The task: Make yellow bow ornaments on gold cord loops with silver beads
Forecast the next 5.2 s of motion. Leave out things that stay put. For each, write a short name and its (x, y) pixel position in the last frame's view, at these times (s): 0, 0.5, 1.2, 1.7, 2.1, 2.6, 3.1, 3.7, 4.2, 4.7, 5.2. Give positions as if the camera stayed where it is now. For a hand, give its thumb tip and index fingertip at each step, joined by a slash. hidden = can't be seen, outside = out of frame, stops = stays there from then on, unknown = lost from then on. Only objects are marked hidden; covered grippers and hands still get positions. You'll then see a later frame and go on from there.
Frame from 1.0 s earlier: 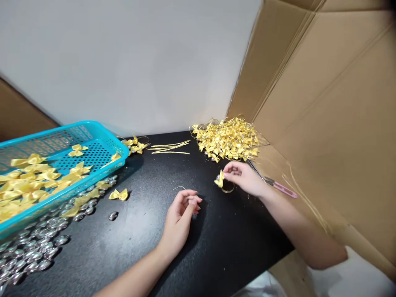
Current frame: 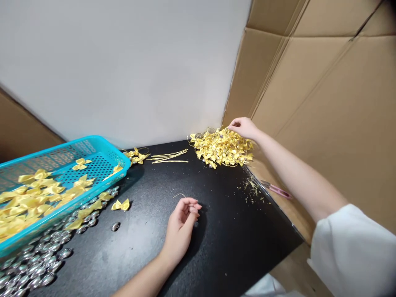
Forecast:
yellow bow ornament with bead and cord loop: (222, 132) (203, 129) hidden hidden hidden hidden hidden hidden hidden hidden hidden
short gold cord offcut: (179, 195) (179, 195) (177, 197) (183, 191) (194, 189) hidden hidden (288, 178) (276, 167) (267, 165) (268, 164)
left hand: (198, 206)/(197, 205) (199, 207)/(199, 205) (160, 186)/(161, 185) (185, 197)/(187, 194) (200, 207)/(201, 208) (207, 219)/(201, 227) (210, 236)/(202, 244) (208, 216)/(198, 230) stops
right hand: (227, 130)/(228, 132) (205, 122)/(207, 125) (180, 202)/(183, 196) (183, 191)/(186, 193) (191, 194)/(195, 195) (207, 211)/(203, 199) (206, 233)/(209, 231) (283, 176)/(281, 179) (276, 166)/(272, 168) (268, 166)/(266, 167) (273, 167)/(270, 165)

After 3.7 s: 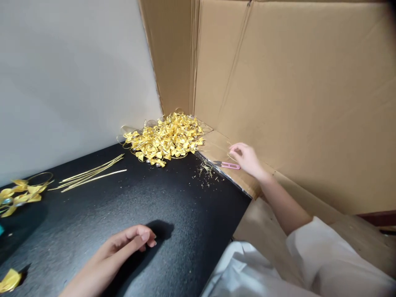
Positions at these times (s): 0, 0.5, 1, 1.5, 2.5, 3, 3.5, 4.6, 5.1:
long gold cord: (244, 167) (244, 167) (244, 167) (244, 167) (244, 167) (245, 167) (247, 166) (187, 193) (155, 201)
short gold cord offcut: (230, 154) (221, 147) (213, 147) (213, 146) (213, 146) hidden hidden hidden hidden
left hand: (151, 232)/(147, 251) (148, 230)/(149, 248) (149, 231)/(150, 248) (151, 230)/(152, 247) (149, 232)/(151, 249) (147, 233)/(151, 249) (147, 232)/(149, 249) (163, 172)/(168, 165) (97, 172)/(114, 172)
right hand: (229, 152)/(227, 156) (223, 145)/(221, 148) (217, 147)/(216, 149) (221, 146)/(219, 146) (237, 130)/(235, 134) (217, 153)/(212, 154) (228, 156)/(226, 154) (151, 150)/(158, 158) (116, 182)/(113, 185)

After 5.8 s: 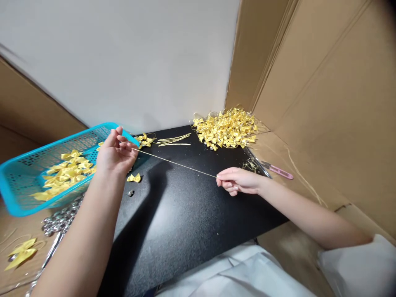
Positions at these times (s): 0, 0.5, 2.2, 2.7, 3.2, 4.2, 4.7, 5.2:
long gold cord: (176, 163) (166, 174) hidden hidden (167, 183) (187, 169) (239, 205) (226, 190)
left hand: (115, 132)/(121, 130) (105, 135)/(111, 133) unknown
right hand: (215, 179)/(221, 186) (205, 194)/(205, 198) (227, 181)/(235, 163) (222, 207)/(222, 182) (202, 227)/(190, 208) (181, 171)/(185, 169) unknown

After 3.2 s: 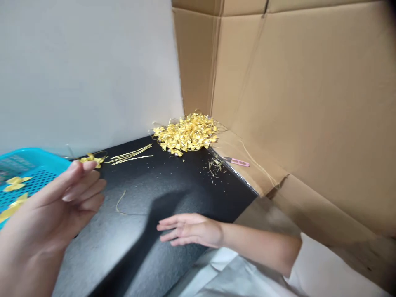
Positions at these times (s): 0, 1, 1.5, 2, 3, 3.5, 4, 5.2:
yellow ribbon bow: (78, 214) (78, 214) (78, 214) (81, 215) (156, 187) (156, 189) (151, 191) (153, 193)
long gold cord: (119, 205) (140, 185) (195, 207) (183, 193) (192, 208) (193, 204) (197, 207) (193, 207)
left hand: (77, 169)/(79, 172) (148, 184)/(157, 192) (168, 265)/(181, 260) (86, 213)/(90, 219) (157, 190)/(158, 186) (158, 191)/(156, 192) (150, 190)/(145, 185) (154, 197)/(154, 188)
right hand: (169, 239)/(156, 224) (132, 187)/(140, 183) unknown

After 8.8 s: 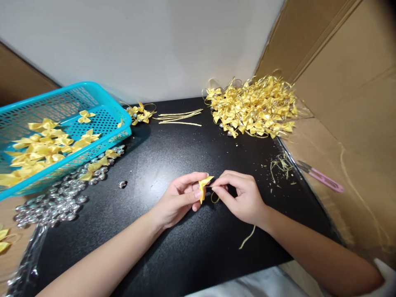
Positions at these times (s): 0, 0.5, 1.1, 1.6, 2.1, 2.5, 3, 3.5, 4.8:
left hand: (204, 195)/(205, 177) (205, 197)/(206, 178) (208, 197)/(208, 179) (203, 194)/(204, 179) (203, 194)/(204, 179) (204, 197)/(206, 181) (207, 200)/(208, 186) (205, 197)/(206, 184) (202, 196)/(204, 180)
right hand: (215, 185)/(214, 194) (213, 187)/(213, 195) (210, 191)/(211, 195) (210, 189)/(209, 196) (211, 188)/(212, 195) (212, 189)/(211, 197) (207, 191)/(210, 198) (209, 190)/(209, 196) (212, 188)/(211, 194)

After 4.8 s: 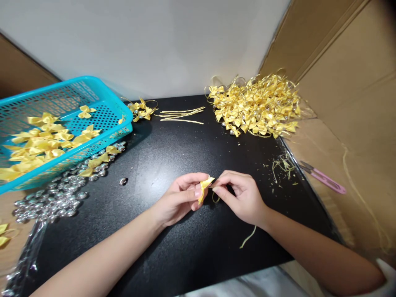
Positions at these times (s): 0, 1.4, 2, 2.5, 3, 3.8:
yellow ribbon bow: (205, 187) (205, 189) (208, 192) (211, 185) (213, 185) (200, 169)
long gold cord: (255, 229) (255, 228) (254, 230) (256, 228) (257, 229) (222, 166)
thin metal needle: (210, 186) (211, 188) hidden hidden (226, 180) hidden
left hand: (204, 194)/(207, 178) (205, 195)/(208, 180) (209, 199)/(211, 183) (215, 192)/(215, 171) (217, 192)/(219, 173) (205, 175)/(204, 158)
right hand: (214, 186)/(213, 193) (218, 187)/(215, 194) (211, 190)/(211, 196) (214, 184)/(209, 184) (230, 175)/(229, 180) (277, 146)/(283, 140)

